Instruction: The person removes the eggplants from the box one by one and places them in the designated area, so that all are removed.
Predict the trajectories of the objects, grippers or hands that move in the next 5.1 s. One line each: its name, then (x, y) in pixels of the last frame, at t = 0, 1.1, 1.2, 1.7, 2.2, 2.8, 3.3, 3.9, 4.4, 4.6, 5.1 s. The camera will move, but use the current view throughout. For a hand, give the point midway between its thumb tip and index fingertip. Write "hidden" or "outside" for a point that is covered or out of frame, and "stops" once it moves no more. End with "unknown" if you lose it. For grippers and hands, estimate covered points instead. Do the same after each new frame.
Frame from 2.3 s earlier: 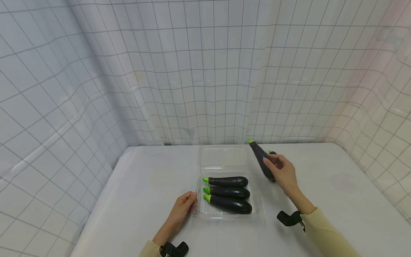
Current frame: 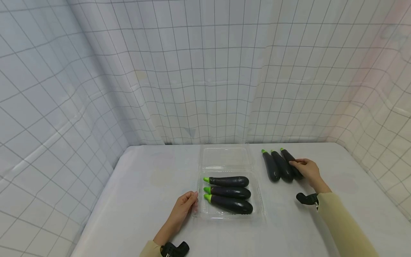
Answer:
dark eggplant with green stem: (229, 204) (229, 204) (229, 204) (229, 204) (229, 204) (228, 206) (227, 208) (226, 202) (226, 195) (228, 188) (242, 175)
right hand: (287, 160) (279, 148) (271, 149) (233, 177) (227, 196) (225, 206) (225, 208) (224, 203) (223, 195) (225, 189) (239, 177)

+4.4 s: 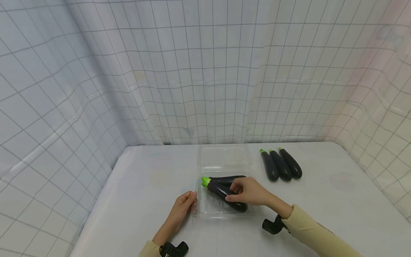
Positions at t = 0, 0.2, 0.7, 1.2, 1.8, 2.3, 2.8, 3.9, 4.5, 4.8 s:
dark eggplant with green stem: (225, 194) (227, 187) (241, 174) (260, 173) (278, 188) (288, 204) (290, 209) (288, 208) (292, 206) (292, 206)
right hand: (222, 195) (224, 189) (238, 177) (257, 176) (276, 191) (287, 205) (288, 209) (285, 208) (286, 188) (269, 178)

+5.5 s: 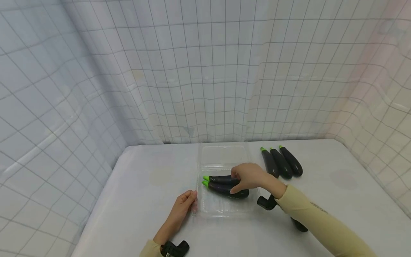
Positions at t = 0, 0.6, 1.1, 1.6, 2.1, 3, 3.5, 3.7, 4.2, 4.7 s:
dark eggplant with green stem: (227, 190) (225, 192) (225, 193) (224, 190) (228, 175) (271, 157) (293, 170) (298, 178) (306, 192) (309, 200)
right hand: (226, 186) (224, 195) (223, 196) (220, 193) (225, 180) (268, 164) (290, 178) (294, 183) (301, 198) (302, 205)

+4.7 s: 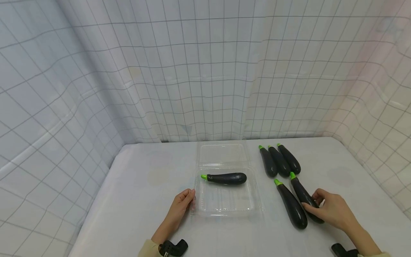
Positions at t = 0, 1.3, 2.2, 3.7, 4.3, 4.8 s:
right hand: (300, 203) (301, 202) (266, 175) (217, 183) (218, 186) (215, 182)

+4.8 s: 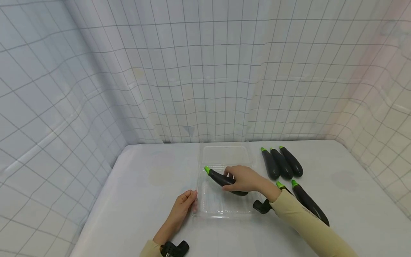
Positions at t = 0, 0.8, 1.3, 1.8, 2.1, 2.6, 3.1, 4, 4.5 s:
dark eggplant with green stem: (226, 181) (229, 170) (244, 162) (272, 157) (287, 159) (312, 177) (325, 198) (320, 203) (320, 203)
right hand: (217, 183) (220, 172) (235, 163) (265, 159) (279, 160) (304, 175) (314, 193) (309, 198) (311, 196)

